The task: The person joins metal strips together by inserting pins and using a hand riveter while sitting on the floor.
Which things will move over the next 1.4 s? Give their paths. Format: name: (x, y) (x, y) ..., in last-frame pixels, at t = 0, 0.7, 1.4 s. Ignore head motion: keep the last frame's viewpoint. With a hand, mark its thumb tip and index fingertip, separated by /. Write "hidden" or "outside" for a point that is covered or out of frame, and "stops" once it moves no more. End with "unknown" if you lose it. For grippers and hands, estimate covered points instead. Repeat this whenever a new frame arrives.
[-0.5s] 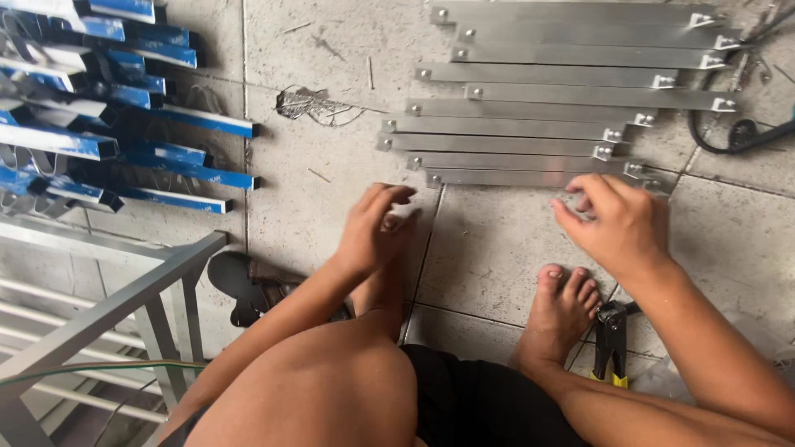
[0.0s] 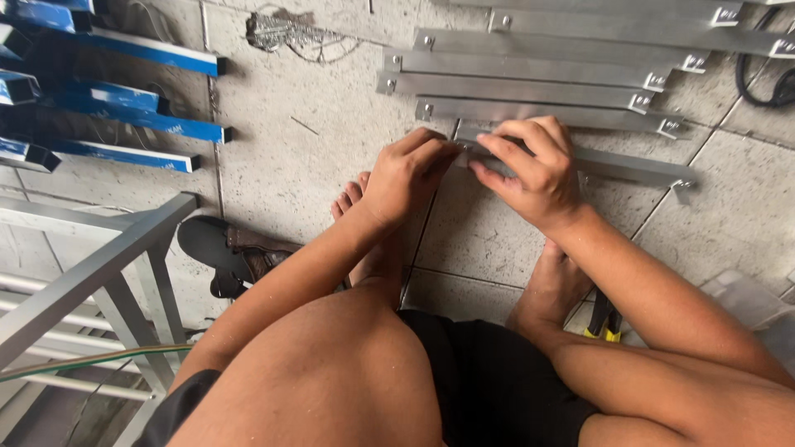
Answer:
left hand: (450, 154)/(457, 151) (460, 151)/(445, 157) (458, 160)/(466, 124)

